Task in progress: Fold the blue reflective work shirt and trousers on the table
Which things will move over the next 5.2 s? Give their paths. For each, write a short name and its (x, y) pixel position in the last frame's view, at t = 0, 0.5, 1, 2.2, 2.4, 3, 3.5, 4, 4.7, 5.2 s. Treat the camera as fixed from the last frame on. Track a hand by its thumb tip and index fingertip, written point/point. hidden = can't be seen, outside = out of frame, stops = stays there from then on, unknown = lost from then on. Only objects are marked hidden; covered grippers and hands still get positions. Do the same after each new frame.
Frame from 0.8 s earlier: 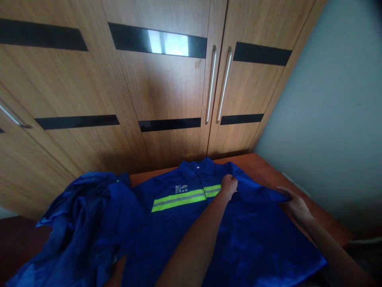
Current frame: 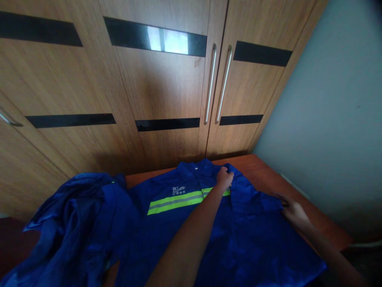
blue reflective work shirt: (214, 233) (214, 230) (208, 230) (196, 240) (197, 242) (200, 236) stops
left hand: (233, 172)/(229, 170) (231, 164)/(228, 162) (227, 169)/(226, 163) (110, 186)/(113, 172) (111, 187)/(112, 176) (113, 207)/(108, 205) (112, 228)/(104, 220) (87, 242)/(89, 236) (98, 251)/(91, 268) (97, 255)/(90, 274)
right hand: (279, 205)/(270, 197) (281, 207)/(274, 203) (260, 198)/(256, 186) (241, 199)/(241, 188) (218, 204)/(215, 193) (167, 224)/(157, 221) stops

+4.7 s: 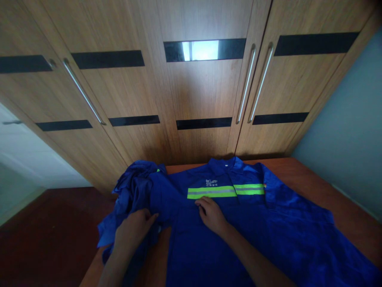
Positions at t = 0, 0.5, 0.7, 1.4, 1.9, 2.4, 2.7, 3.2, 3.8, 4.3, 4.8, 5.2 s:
left hand: (155, 214)/(151, 225) (155, 216)/(150, 228) (157, 214)/(152, 224) (161, 213)/(156, 219) (154, 218)/(156, 222) (159, 183)/(151, 182) (158, 178)/(157, 180) (162, 180)/(154, 171) (185, 202)/(193, 192) (183, 236)/(201, 222) (195, 245)/(202, 222) (192, 234)/(198, 219)

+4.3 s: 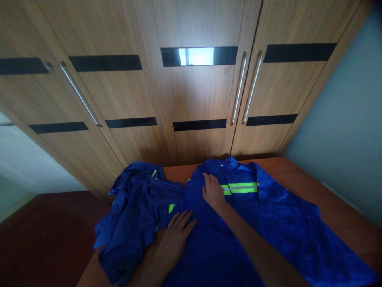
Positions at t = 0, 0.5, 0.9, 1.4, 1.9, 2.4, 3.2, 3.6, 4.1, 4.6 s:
blue reflective work shirt: (226, 225) (232, 222) (232, 223) (234, 221) (235, 218) (238, 206) (238, 223) (235, 223) (232, 222) (231, 222)
left hand: (179, 235)/(198, 221) (192, 242)/(198, 220) (189, 232)/(194, 217) (193, 179)/(192, 174) (201, 177)/(202, 175) (199, 164)/(205, 164) (184, 191)/(193, 192) (178, 201)/(190, 201) (199, 182)/(197, 185) (196, 178)/(187, 183)
right hand: (202, 188)/(199, 176) (193, 200)/(193, 185) (253, 198)/(252, 186) (260, 171)/(259, 167) (261, 166)/(259, 166) (273, 164)/(272, 161) (299, 214)/(282, 208) (296, 220)/(280, 214) (255, 186)/(254, 184) (260, 188)/(262, 192)

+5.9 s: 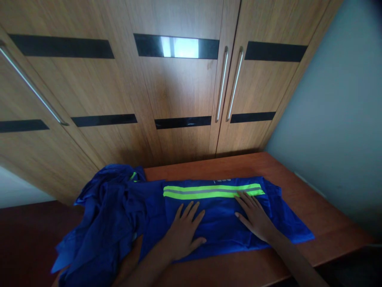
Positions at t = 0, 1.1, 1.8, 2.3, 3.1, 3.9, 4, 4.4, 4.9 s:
blue reflective work shirt: (218, 215) (218, 217) (219, 217) (222, 217) (210, 218) (202, 224) (202, 223) (201, 223) (201, 219)
left hand: (202, 243)/(206, 213) (185, 229)/(195, 228) (220, 213)/(218, 194) (221, 214)/(218, 194) unknown
right hand: (240, 214)/(235, 197) (254, 220)/(242, 215) (257, 190)/(264, 180) (263, 184)/(256, 187) (208, 187)/(205, 181) (193, 186)/(188, 187) (195, 186)/(190, 186) (184, 213)/(178, 209) (212, 228)/(206, 212)

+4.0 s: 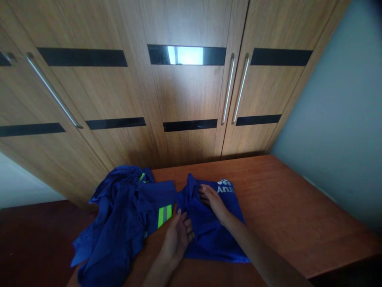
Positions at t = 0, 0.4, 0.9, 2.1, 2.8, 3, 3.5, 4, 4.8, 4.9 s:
blue reflective work shirt: (211, 223) (211, 222) (211, 218) (211, 222) (213, 221) (214, 224) (217, 231) (219, 229) (214, 227) (213, 227)
left hand: (185, 211)/(196, 214) (177, 208)/(185, 206) (191, 222)/(191, 206) (203, 210)/(203, 191) (229, 188)/(227, 177) (243, 194)/(239, 185) (236, 185)/(230, 184) (234, 175)/(228, 180) (207, 196)/(208, 185) (207, 197)/(207, 185)
right hand: (204, 187)/(198, 187) (194, 212)/(188, 208) (222, 228)/(215, 212) (230, 233)/(236, 211) (244, 228)/(247, 216) (240, 229)/(243, 215) (247, 218)/(242, 210) (253, 227)/(250, 227) (229, 224)/(230, 203) (231, 224)/(230, 204)

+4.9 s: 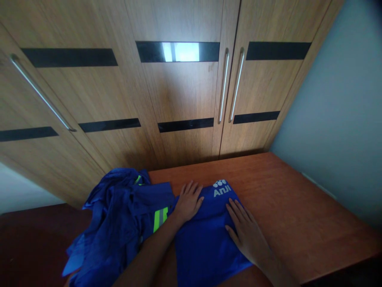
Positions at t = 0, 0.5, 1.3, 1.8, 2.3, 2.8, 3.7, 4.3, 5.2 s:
blue reflective work shirt: (209, 231) (208, 232) (237, 182) (242, 180) (241, 180) (241, 178) (237, 184) stops
dark blue reflective work garment: (117, 225) (117, 225) (117, 225) (117, 225) (117, 225) (117, 225) (125, 222) (186, 230) (174, 226)
left hand: (203, 199)/(204, 186) (203, 261)/(209, 231) (204, 258)/(207, 230) (205, 259)/(206, 230) (204, 259)/(206, 230) (204, 259)/(206, 231) (129, 213)/(118, 204) (181, 217)/(180, 204) (119, 179)/(120, 174)
right hand: (228, 226)/(227, 206) (217, 226)/(219, 206) (240, 179)/(242, 169) (249, 176)/(249, 167) (265, 187)/(270, 178) (243, 186)/(250, 178) (226, 204)/(224, 192) (189, 206)/(194, 194) (243, 180)/(241, 171)

